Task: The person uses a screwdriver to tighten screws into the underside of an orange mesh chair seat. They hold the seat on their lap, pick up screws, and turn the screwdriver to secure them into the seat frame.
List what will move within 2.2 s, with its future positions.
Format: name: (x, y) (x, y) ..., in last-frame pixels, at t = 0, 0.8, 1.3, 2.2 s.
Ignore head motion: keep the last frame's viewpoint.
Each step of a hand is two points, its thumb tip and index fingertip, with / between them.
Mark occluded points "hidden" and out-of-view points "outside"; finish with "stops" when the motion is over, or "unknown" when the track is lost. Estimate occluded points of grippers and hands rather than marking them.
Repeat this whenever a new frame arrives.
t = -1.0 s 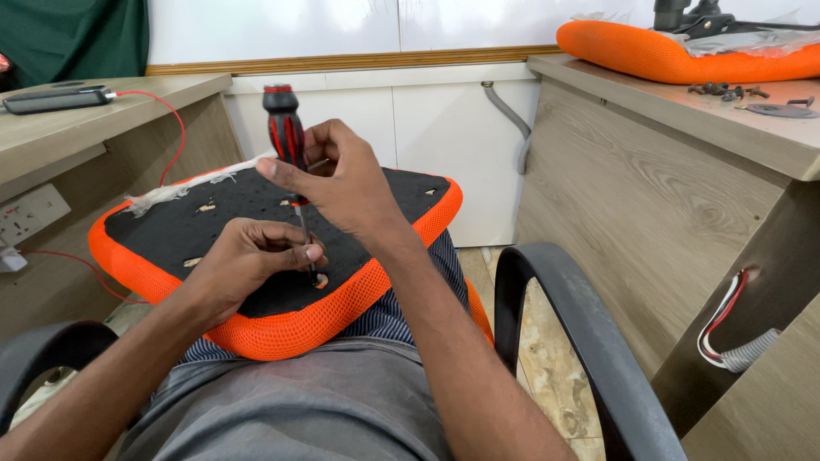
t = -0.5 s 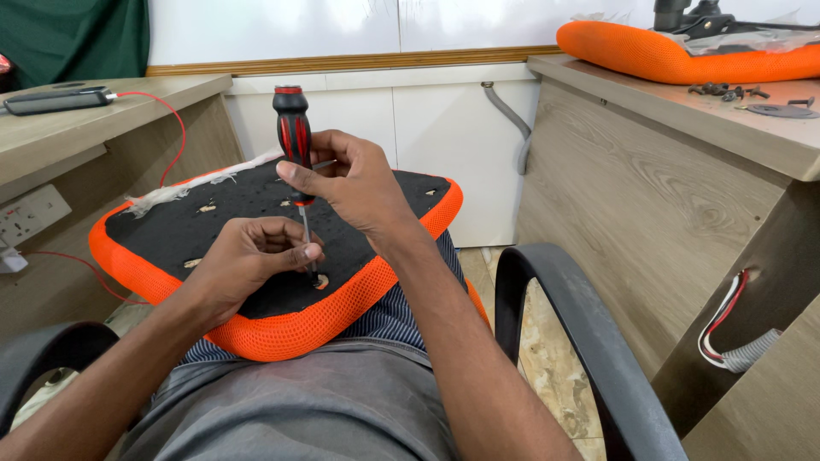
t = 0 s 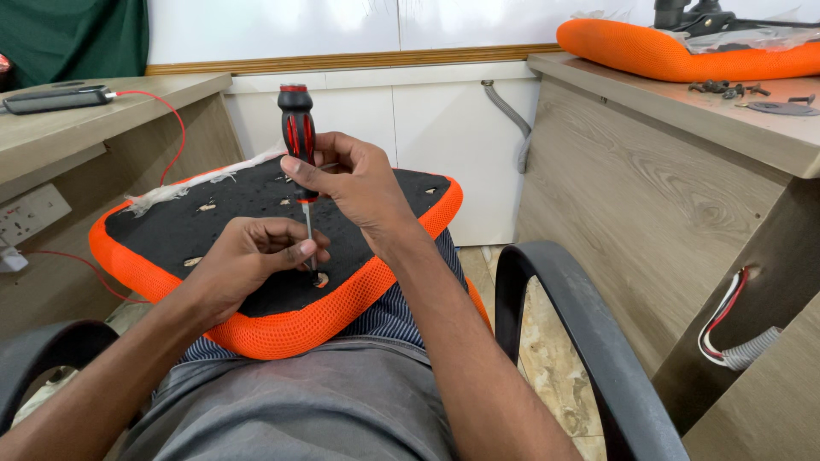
red and black screwdriver: (302, 173) (295, 174) stops
left hand: (311, 245)/(321, 245) (312, 245)/(313, 244) (312, 248)/(308, 252) (312, 253)/(314, 260)
right hand: (286, 165)/(296, 154) (284, 159)/(284, 157) (284, 159)/(272, 158) (275, 175)/(279, 161)

